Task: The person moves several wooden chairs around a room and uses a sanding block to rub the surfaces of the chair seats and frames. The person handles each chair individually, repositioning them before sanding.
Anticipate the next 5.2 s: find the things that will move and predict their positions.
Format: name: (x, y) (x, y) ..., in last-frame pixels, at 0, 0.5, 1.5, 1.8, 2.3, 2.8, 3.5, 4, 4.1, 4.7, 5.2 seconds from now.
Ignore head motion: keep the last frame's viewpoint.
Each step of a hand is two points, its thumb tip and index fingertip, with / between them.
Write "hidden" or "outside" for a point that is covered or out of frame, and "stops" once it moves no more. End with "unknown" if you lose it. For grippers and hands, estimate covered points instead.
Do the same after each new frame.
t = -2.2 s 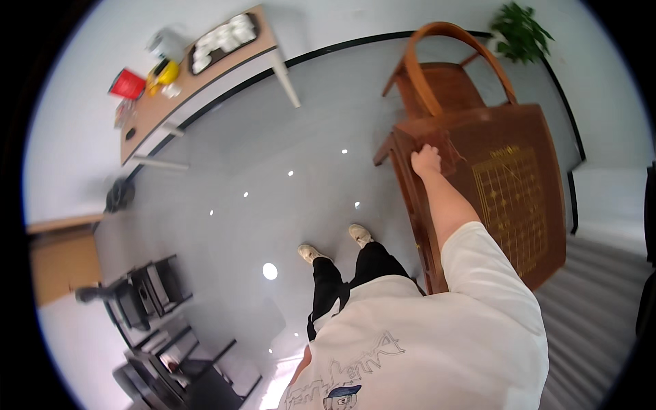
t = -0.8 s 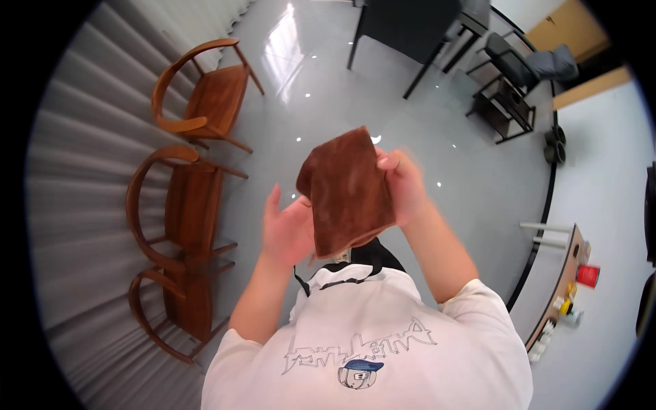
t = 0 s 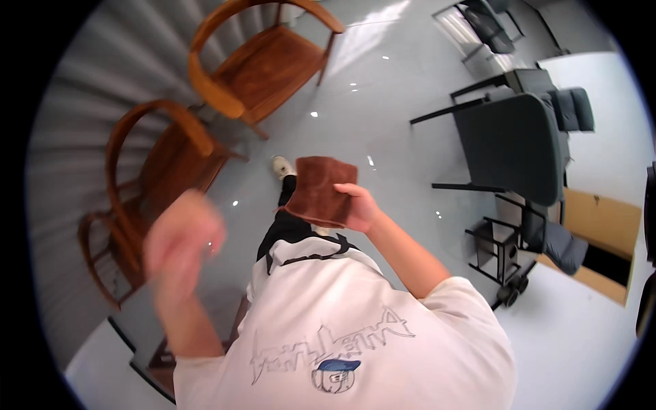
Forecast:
brown folded cloth: (322, 190) (366, 119) (303, 8) (294, 2) (322, 14) (312, 11) (301, 3) (326, 19) (327, 20) (330, 25) (313, 13)
right hand: (334, 180)/(314, 177) (375, 108)/(369, 113) (297, 14)/(309, 1) (290, 7)/outside (315, 20)/(329, 10) (308, 18)/(321, 7) (297, 10)/outside (320, 25)/(330, 9) (322, 26)/(332, 11) (323, 30)/(338, 20) (308, 17)/(320, 9)

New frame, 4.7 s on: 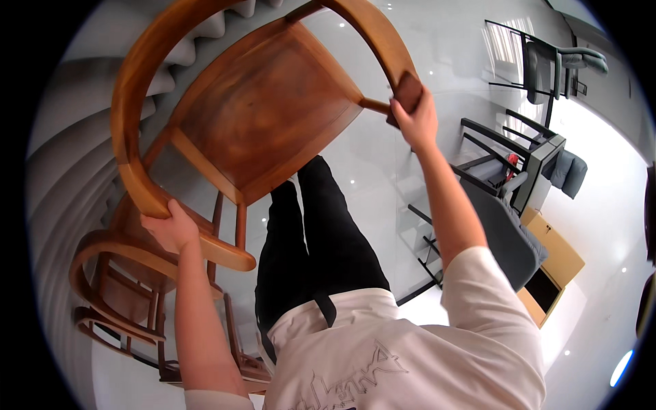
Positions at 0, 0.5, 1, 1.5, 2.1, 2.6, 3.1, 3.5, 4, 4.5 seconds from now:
brown folded cloth: (406, 93) (389, 55) (410, 115) (379, 41) (414, 111) outside (140, 105) (147, 159) (256, 238) (307, 162)
left hand: (169, 201)/(143, 214) (169, 200)/(142, 213) (169, 198)/(142, 211) (167, 196)/(141, 210) (173, 200)/(147, 211) (178, 198)/(154, 208) (182, 195)/(155, 204) (165, 207)/(145, 209) (175, 270)/(173, 262) (169, 183)/(147, 190)
right hand: (392, 102)/(419, 85) (379, 66)/(403, 48) (397, 119)/(423, 107) (369, 53)/(394, 32) (401, 110)/(426, 103) (343, 6)/outside (148, 92)/(126, 98) (161, 183)/(152, 194) (274, 261)/(265, 260) (309, 164)/(307, 164)

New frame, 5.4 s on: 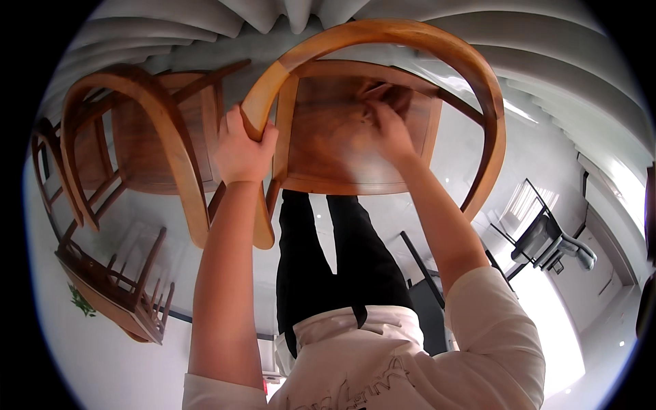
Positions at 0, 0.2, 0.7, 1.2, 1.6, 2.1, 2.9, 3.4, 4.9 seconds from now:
brown folded cloth: (383, 99) (349, 113) (357, 102) (327, 137) (373, 76) (353, 140) (351, 152) (355, 89) (323, 72)
left hand: (269, 123)/(239, 106) (269, 120)/(240, 104) (267, 125)/(238, 107) (263, 127)/(235, 109) (264, 127)/(235, 108) (256, 126)/(230, 109) (244, 126)/(218, 110) (249, 127)/(223, 110) (265, 122)/(239, 104)
right hand: (374, 122)/(371, 103) (342, 142)/(341, 114) (355, 112)/(364, 88) (325, 156)/(313, 136) (362, 84)/(372, 62) (358, 158)/(348, 138) (355, 171)/(345, 153) (341, 98)/(348, 75) (303, 91)/(306, 61)

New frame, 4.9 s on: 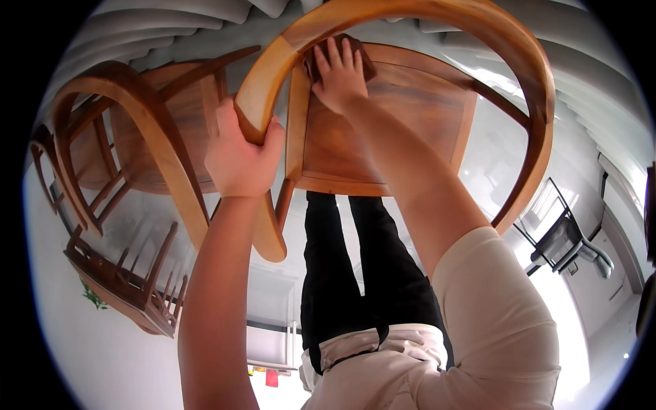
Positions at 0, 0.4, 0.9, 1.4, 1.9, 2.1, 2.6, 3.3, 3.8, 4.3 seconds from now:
brown folded cloth: (339, 58) (351, 145) (399, 85) (309, 144) (352, 60) (304, 136) (374, 121) (354, 175) (401, 100) (402, 159)
left hand: (271, 120)/(238, 100) (261, 123)/(226, 102) (259, 126)/(227, 105) (262, 121)/(228, 100) (255, 115)/(223, 97) (261, 126)/(224, 109) (243, 144)/(211, 126) (235, 136)/(205, 122) (216, 128)/(190, 120) (222, 132)/(191, 124)
right hand: (317, 80)/(319, 47) (355, 172)/(337, 149) (375, 93)/(396, 66) (307, 169)/(291, 148) (341, 73)/(343, 45) (303, 154)/(288, 134) (381, 145)/(368, 118) (361, 199)/(345, 179) (393, 114)/(396, 87) (385, 169)/(402, 149)

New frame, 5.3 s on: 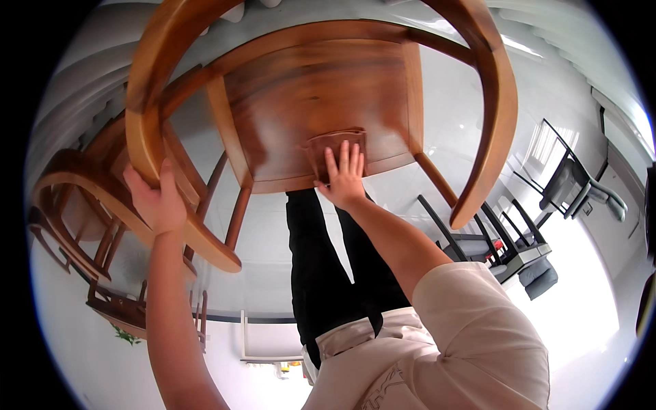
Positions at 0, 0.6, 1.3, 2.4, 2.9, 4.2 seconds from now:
brown folded cloth: (335, 153) (325, 170) (75, 177) (155, 166) (150, 173) (169, 213)
left hand: (164, 159)/(140, 155) (165, 154)/(142, 152) (215, 203)/(188, 187) (81, 229)/(71, 225) (82, 239)/(77, 235) (83, 236)/(76, 234)
right hand: (318, 183)/(329, 149) (332, 190)/(322, 173) (116, 208)/(90, 182) (152, 175)/(156, 146) (148, 182)/(149, 155) (166, 218)/(176, 211)

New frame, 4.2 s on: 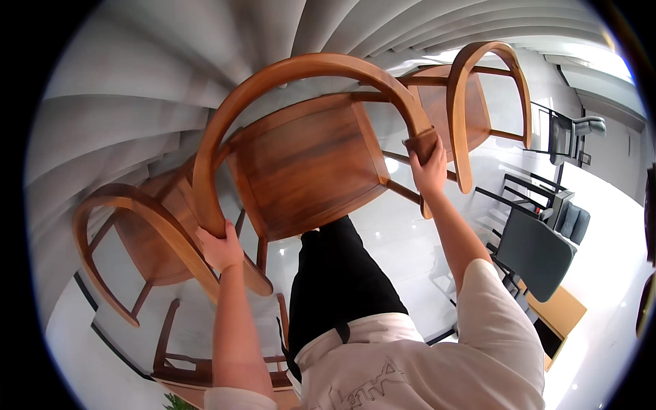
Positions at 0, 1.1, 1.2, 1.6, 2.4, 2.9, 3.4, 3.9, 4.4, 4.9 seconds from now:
brown folded cloth: (422, 145) (420, 135) (415, 127) (422, 166) (429, 161) (293, 61) (217, 205) (271, 277) (309, 248) (339, 178)
left hand: (227, 221)/(202, 224) (221, 215)/(197, 218) (219, 215)/(196, 219) (218, 215)/(193, 219) (228, 221)/(204, 225) (232, 217)/(208, 221) (222, 240)/(202, 235) (254, 304)/(241, 298) (225, 200)/(192, 185) (240, 243)/(211, 226)
right hand: (413, 154)/(438, 136) (411, 145)/(431, 131) (409, 138)/(428, 124) (414, 176)/(439, 158) (418, 163)/(444, 151) (302, 75)/(294, 45) (229, 209)/(203, 215) (284, 298)/(282, 292) (315, 249)/(314, 243) (346, 194)/(345, 184)

